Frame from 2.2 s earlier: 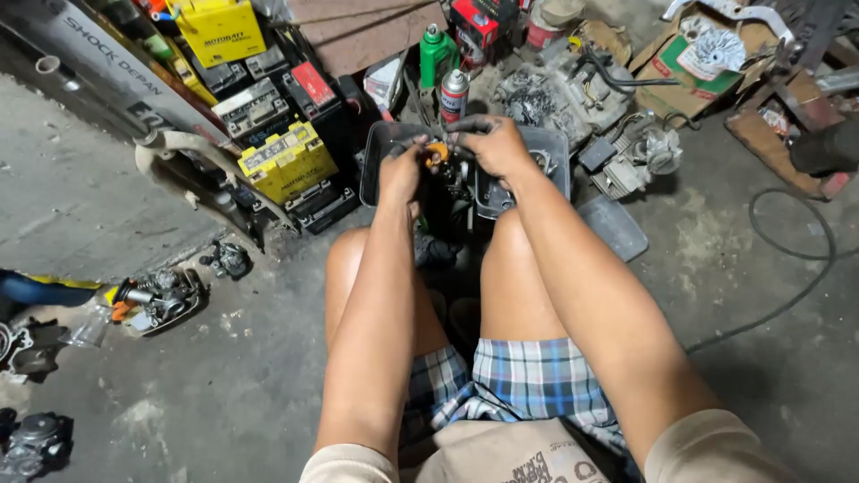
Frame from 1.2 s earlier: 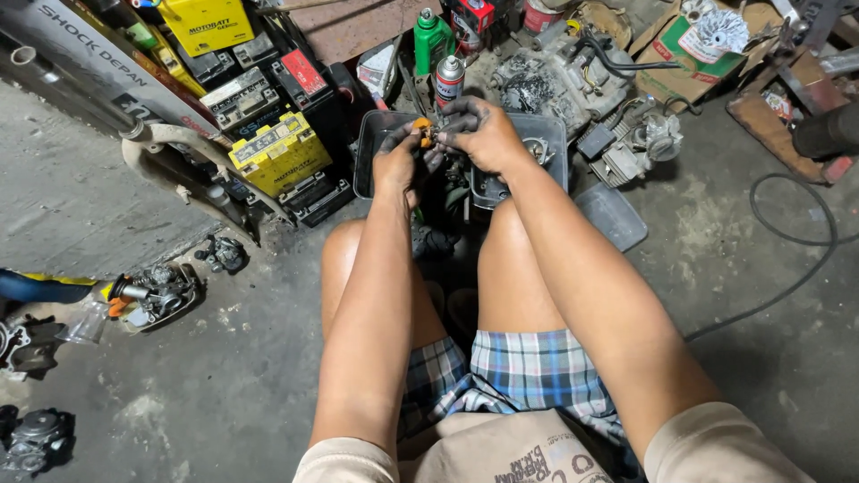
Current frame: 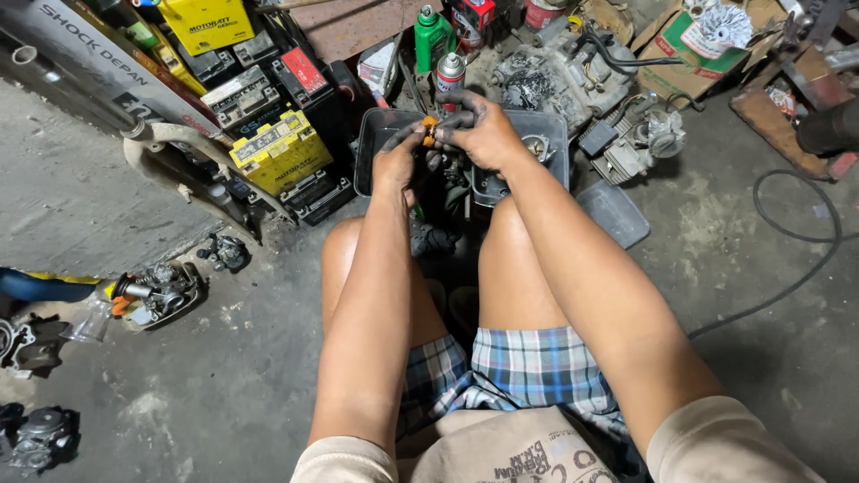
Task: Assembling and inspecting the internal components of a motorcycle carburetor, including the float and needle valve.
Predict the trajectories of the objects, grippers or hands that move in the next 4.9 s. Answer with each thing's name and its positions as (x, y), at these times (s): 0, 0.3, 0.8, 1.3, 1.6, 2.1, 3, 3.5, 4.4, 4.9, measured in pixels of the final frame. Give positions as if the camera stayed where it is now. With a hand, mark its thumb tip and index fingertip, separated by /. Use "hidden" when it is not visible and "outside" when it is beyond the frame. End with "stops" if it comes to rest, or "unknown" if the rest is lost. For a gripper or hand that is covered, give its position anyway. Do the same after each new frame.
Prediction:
metal carburetor body: (454, 168) (454, 168) (454, 168) (454, 168) (454, 168) (454, 168) (451, 153) (451, 143) (445, 135) (443, 136)
right hand: (439, 135)/(442, 98) (438, 132)/(441, 94) (440, 136)/(437, 100) (444, 133)/(446, 96) (446, 131)/(447, 98) (445, 131)/(444, 107) (458, 153)/(464, 127) (441, 172)/(449, 127) (439, 166)/(442, 116) (439, 168)/(443, 117)

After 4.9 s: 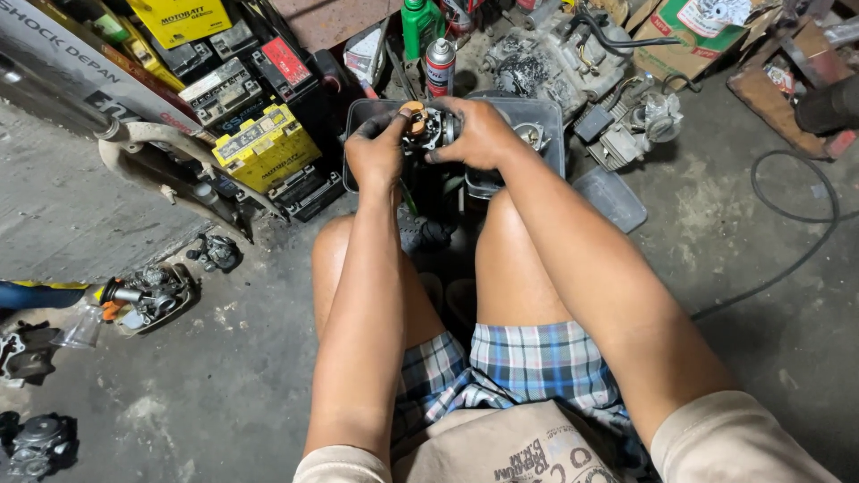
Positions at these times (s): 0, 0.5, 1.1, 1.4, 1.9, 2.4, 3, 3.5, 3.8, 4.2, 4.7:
left hand: (413, 111)/(400, 114) (411, 115)/(400, 118) (411, 118)/(408, 122) (410, 118)/(408, 122) (409, 122)/(401, 125) (415, 118)/(409, 129) (415, 120)/(407, 133) (411, 119)/(406, 129) stops

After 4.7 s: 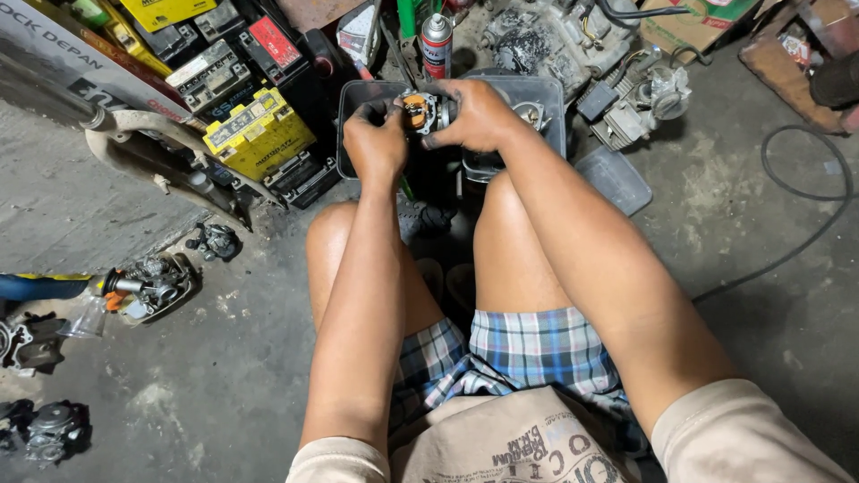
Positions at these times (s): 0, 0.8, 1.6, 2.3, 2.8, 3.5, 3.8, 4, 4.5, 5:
orange carburetor float: (416, 109) (424, 93) (425, 95) (422, 97) (422, 100) (413, 97) (416, 97) (415, 98) (417, 99) (428, 103)
left hand: (396, 102)/(394, 107) (430, 109)/(406, 53) (440, 118)/(427, 75) (437, 121)/(426, 79) (438, 124)/(425, 84) (436, 118)/(415, 80) (436, 118)/(414, 79) (436, 119)/(414, 81) (437, 121)/(416, 84) (445, 125)/(426, 87)
right hand: (426, 146)/(432, 82) (442, 132)/(433, 73) (441, 134)/(434, 74) (437, 136)/(434, 73) (437, 140)/(432, 77) (480, 66)/(461, 55) (471, 68)/(478, 49) (474, 78)/(468, 85) (478, 66)/(478, 53) (447, 74)/(451, 54)

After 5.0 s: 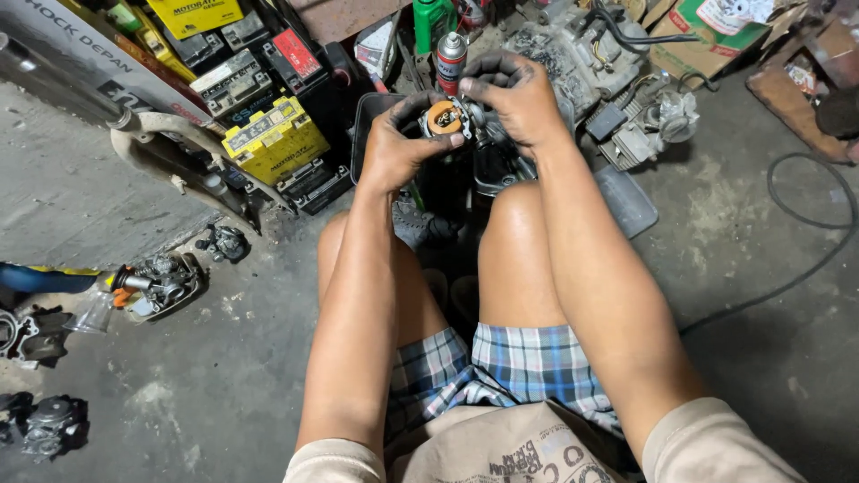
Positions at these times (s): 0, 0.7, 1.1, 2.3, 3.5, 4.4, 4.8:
orange carburetor float: (444, 117) (445, 121) (450, 132) (467, 143) (468, 143) (469, 143) (477, 141)
metal carburetor body: (455, 122) (456, 127) (465, 141) (483, 152) stops
left hand: (460, 138)/(443, 101) (460, 141)/(444, 104) (463, 152)/(450, 116) (482, 161)/(467, 131) (483, 162)/(468, 133) (484, 163)/(469, 133) (486, 164)/(464, 118)
right hand: (463, 89)/(469, 71) (452, 97)/(458, 81) (455, 112)/(461, 98) (479, 126)/(481, 112) (482, 130)/(485, 119) (490, 132)/(484, 116) (496, 172)/(483, 120)

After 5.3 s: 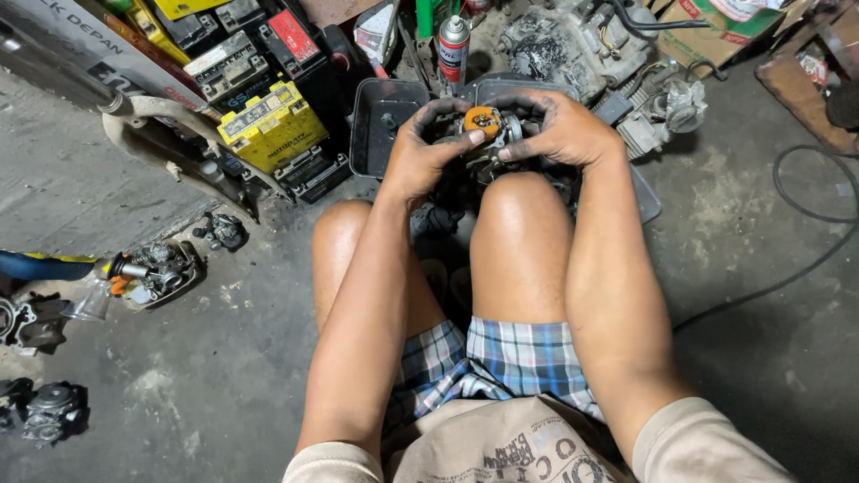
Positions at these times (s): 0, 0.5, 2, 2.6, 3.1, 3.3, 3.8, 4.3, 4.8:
orange carburetor float: (482, 123) (478, 116) (452, 91) (461, 89) (454, 82) (451, 82) (470, 79) (468, 79) (482, 77)
metal carburetor body: (490, 136) (486, 125) (450, 89) (454, 90) (449, 85) (447, 83) (467, 80) (465, 81) (476, 80)
left hand: (482, 136)/(470, 110) (472, 131)/(461, 103) (412, 81)/(430, 79) (420, 87)/(429, 73) (412, 87)/(427, 83) (409, 89)/(423, 83) (431, 86)/(444, 80) (428, 86)/(446, 84) (440, 89)/(452, 89)
right hand: (504, 156)/(489, 102) (499, 148)/(487, 91) (484, 102)/(483, 45) (456, 114)/(472, 62) (473, 79)/(469, 46) (549, 40)/(532, 31) (466, 135)/(488, 48) (467, 127)/(488, 49) (471, 114)/(495, 48)

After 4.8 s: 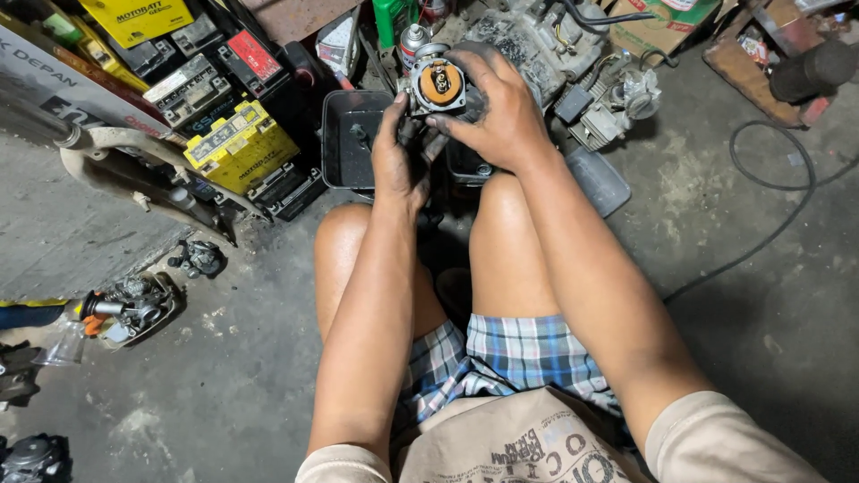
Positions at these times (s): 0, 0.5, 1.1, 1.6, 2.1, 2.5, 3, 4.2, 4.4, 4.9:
orange carburetor float: (440, 83) (445, 85) (454, 82) (446, 81) (437, 82) (421, 87) (411, 101) (409, 97) (415, 96) (411, 103)
metal carburetor body: (435, 86) (441, 86) (448, 85) (439, 84) (432, 84) (417, 89) (407, 104) (406, 100) (411, 99) (406, 104)
silver metal float bowl: hidden hidden hidden hidden hidden hidden (462, 59) (483, 94) (483, 105) (438, 83)
left hand: (402, 98)/(413, 97) (420, 95)/(412, 93) (430, 93)/(420, 85) (421, 92)/(413, 87) (411, 93)/(403, 93) (394, 98)/(384, 95) (382, 109)/(371, 111) (383, 104)/(371, 108) (392, 96)/(378, 104) (387, 110)/(373, 109)
right hand: (434, 119)/(450, 54) (442, 127)/(464, 45) (514, 118)/(515, 103) (522, 129)/(515, 125) (491, 110)/(484, 114) (474, 94)/(485, 73) (477, 53)/(490, 66) (509, 85)/(485, 78) (509, 92)/(491, 101) (432, 110)/(452, 70)

